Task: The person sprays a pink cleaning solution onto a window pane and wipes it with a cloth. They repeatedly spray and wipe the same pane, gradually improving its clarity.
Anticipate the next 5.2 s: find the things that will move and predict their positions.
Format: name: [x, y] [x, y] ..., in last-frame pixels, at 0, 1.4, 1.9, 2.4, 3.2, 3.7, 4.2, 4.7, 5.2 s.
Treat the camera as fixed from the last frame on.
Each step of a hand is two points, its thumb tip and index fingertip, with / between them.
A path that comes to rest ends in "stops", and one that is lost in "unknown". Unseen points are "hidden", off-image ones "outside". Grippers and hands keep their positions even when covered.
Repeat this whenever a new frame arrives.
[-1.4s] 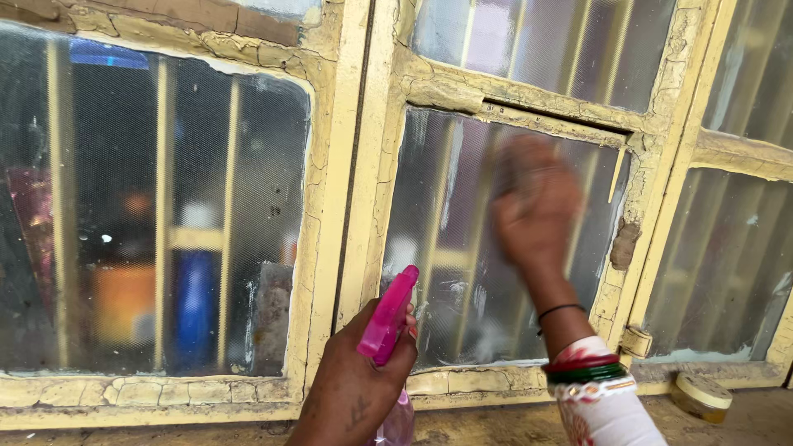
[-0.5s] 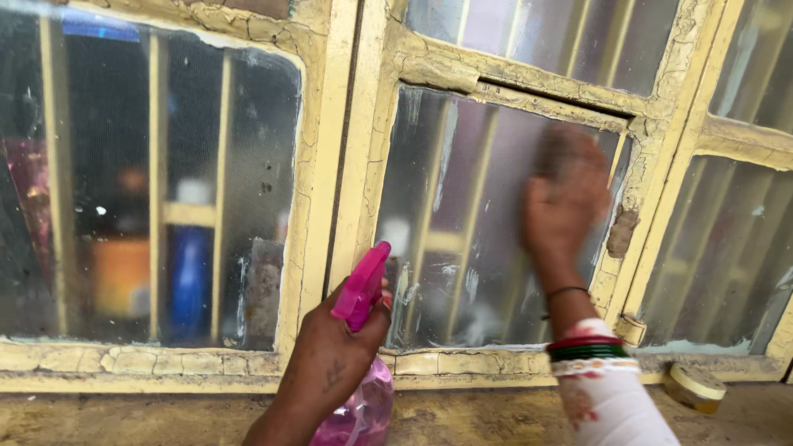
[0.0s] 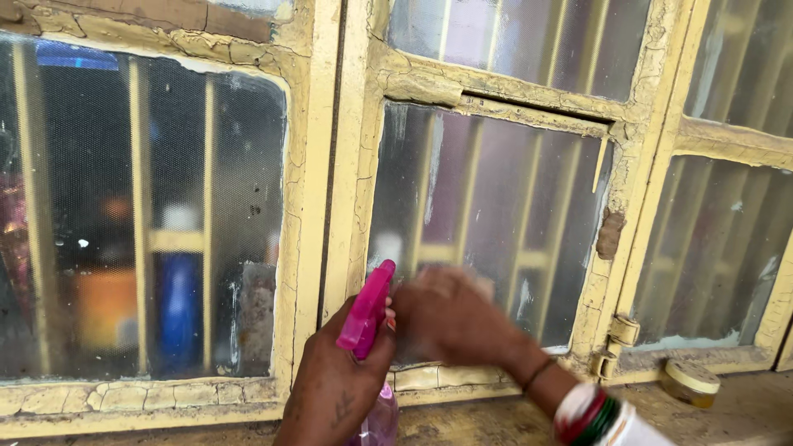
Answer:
pink spray bottle: [369, 378] [414, 371] [379, 377] [373, 391] [369, 393] [387, 401] [425, 387] [419, 389] [350, 371]
grey-brown cloth: [440, 304] [493, 296] [425, 176] [462, 188] [499, 178] [540, 246] [488, 277] [603, 198] [400, 206]
left hand: [393, 319]/[388, 295] [450, 342]/[428, 303] [415, 336]/[400, 305] [408, 337]/[388, 299] [405, 337]/[395, 314] [439, 332]/[422, 303] [487, 315]/[454, 331] [463, 312]/[448, 302] [397, 289]/[392, 273]
right hand: [426, 330]/[402, 302] [476, 316]/[441, 288] [412, 208]/[422, 151] [454, 210]/[449, 158] [483, 204]/[488, 151] [542, 257]/[530, 216] [450, 305]/[452, 275] [582, 204]/[628, 174] [392, 220]/[422, 173]

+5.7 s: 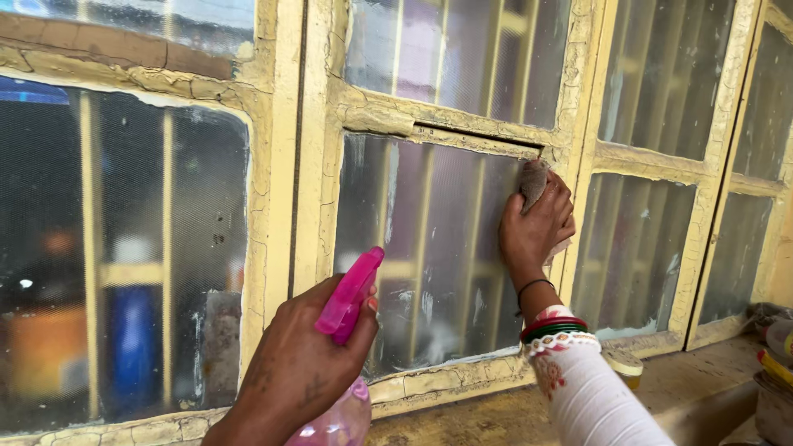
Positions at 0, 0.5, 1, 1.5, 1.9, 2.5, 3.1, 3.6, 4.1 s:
pink spray bottle: [337, 378] [308, 384] [328, 385] [296, 418] [302, 418] [299, 419] [264, 383] [337, 260] [353, 75]
grey-brown cloth: [538, 193] [361, 185] [514, 244] [357, 263] [523, 203] [368, 247] [403, 294] [415, 199] [553, 35]
left hand: [379, 298]/[361, 303] [350, 307]/[342, 289] [373, 306]/[358, 308] [338, 333]/[333, 312] [343, 336]/[331, 331] [343, 335]/[333, 319] [311, 306]/[302, 284] [397, 163]/[363, 195] outside
right hand: [518, 201]/[546, 176] [339, 216]/[346, 154] [492, 249]/[528, 233] [343, 269]/[373, 232] [505, 215]/[532, 185] [347, 272]/[354, 215] [395, 315]/[369, 284] [379, 230]/[375, 177] [540, 32]/[566, 15]

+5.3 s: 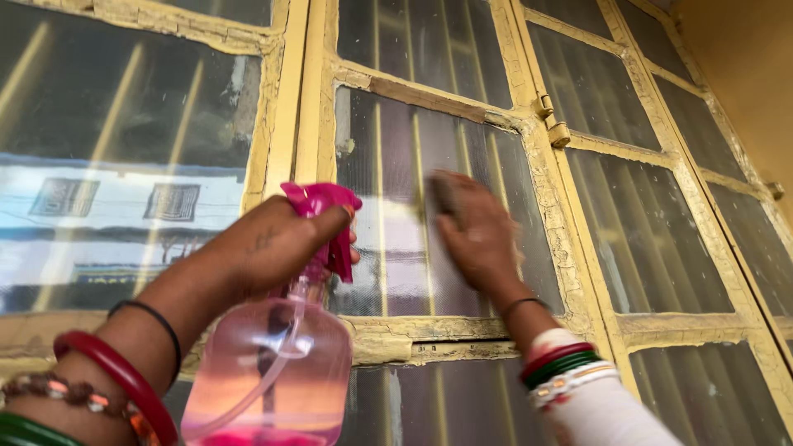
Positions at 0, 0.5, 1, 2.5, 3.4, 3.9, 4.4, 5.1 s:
pink spray bottle: [287, 328] [276, 322] [275, 337] [240, 353] [271, 357] [277, 352] [262, 355] [270, 358]
grey-brown cloth: [458, 211] [375, 242] [530, 235] [365, 254] [372, 314] [564, 291] [376, 249] [423, 266]
left hand: [349, 205]/[351, 231] [306, 189]/[328, 207] [322, 206]/[333, 245] [297, 220]/[323, 241] [311, 226]/[334, 229] [322, 215]/[336, 240] [318, 225]/[336, 248] [319, 219]/[328, 249]
right hand: [442, 220]/[442, 177] [331, 258]/[349, 198] [505, 246]/[524, 211] [323, 274]/[329, 204] [367, 347]/[349, 301] [558, 300]/[546, 280] [344, 269]/[352, 227] [419, 281]/[400, 259]

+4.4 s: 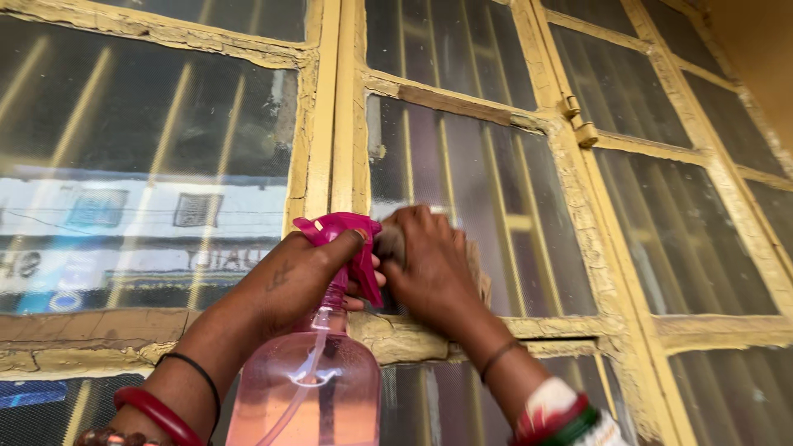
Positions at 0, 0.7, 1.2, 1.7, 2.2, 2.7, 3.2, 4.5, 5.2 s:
grey-brown cloth: [415, 250] [459, 267] [452, 201] [519, 220] [514, 216] [402, 226] [564, 235] [456, 271] [380, 168]
left hand: [365, 228]/[379, 249] [366, 222]/[373, 250] [370, 224]/[374, 265] [380, 226]/[381, 267] [347, 223]/[360, 262] [359, 232]/[355, 273] [354, 218]/[363, 268] [347, 230]/[358, 264] [354, 232]/[356, 279]
right hand: [385, 269]/[392, 230] [456, 281]/[436, 260] [434, 205]/[458, 176] [505, 229]/[522, 192] [492, 219]/[520, 199] [390, 251]/[390, 191] [551, 245]/[571, 215] [467, 305]/[437, 256] [367, 182]/[377, 136]

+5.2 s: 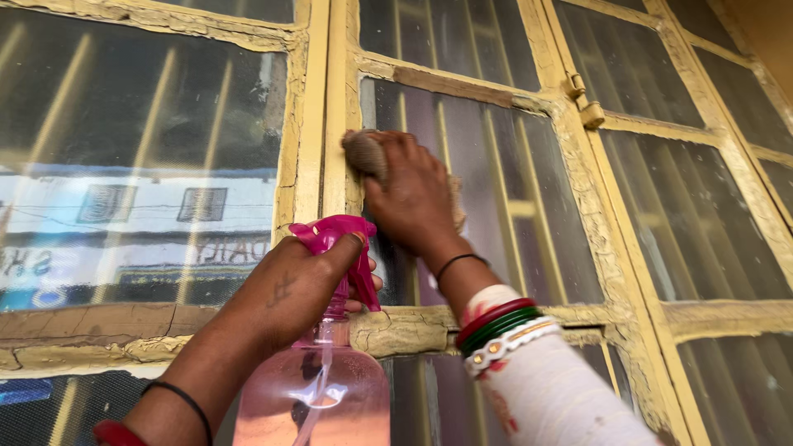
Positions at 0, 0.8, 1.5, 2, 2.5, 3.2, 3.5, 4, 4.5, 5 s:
pink spray bottle: [322, 354] [335, 354] [325, 356] [335, 352] [324, 359] [343, 357] [312, 353] [325, 355] outside outside
grey-brown cloth: [387, 167] [478, 207] [574, 225] [414, 221] [484, 243] [426, 210] [417, 198] [582, 215] outside outside
left hand: [361, 234]/[363, 281] [372, 232]/[377, 274] [369, 225]/[374, 278] [365, 229]/[372, 281] [368, 227]/[369, 270] [372, 233]/[381, 272] [354, 228]/[362, 258] [365, 224]/[374, 264] outside outside
right hand: [373, 181]/[383, 135] [461, 212]/[479, 178] [557, 240]/[568, 202] [396, 235]/[412, 185] [472, 268]/[478, 210] [416, 226]/[428, 180] [398, 214]/[411, 163] [570, 226]/[590, 190] outside/[644, 414] outside

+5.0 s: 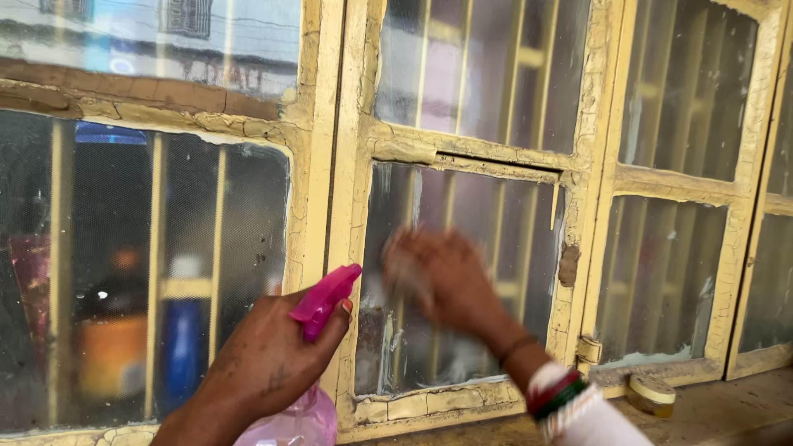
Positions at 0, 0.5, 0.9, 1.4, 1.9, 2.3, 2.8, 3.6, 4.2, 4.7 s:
pink spray bottle: [300, 384] [328, 383] [332, 402] [326, 420] [305, 423] [298, 433] [298, 422] [303, 424] [310, 417] [313, 421]
grey-brown cloth: [415, 266] [455, 276] [486, 258] [416, 348] [466, 214] [386, 342] [391, 197] [489, 219] [461, 209] [546, 289]
left hand: [352, 310]/[322, 350] [377, 307]/[356, 320] [388, 325]/[372, 341] [367, 353]/[358, 351] [336, 346]/[323, 373] [331, 354]/[329, 376] [326, 353]/[326, 357] [334, 351]/[325, 366] [335, 348]/[333, 364] [344, 342]/[331, 379]
right hand: [419, 292]/[393, 251] [440, 299]/[459, 248] [478, 274]/[484, 240] [405, 371]/[381, 322] [445, 215]/[482, 191] [375, 372]/[363, 312] [378, 215]/[377, 178] [461, 218]/[504, 201] [446, 228]/[464, 181] [524, 289]/[560, 280]

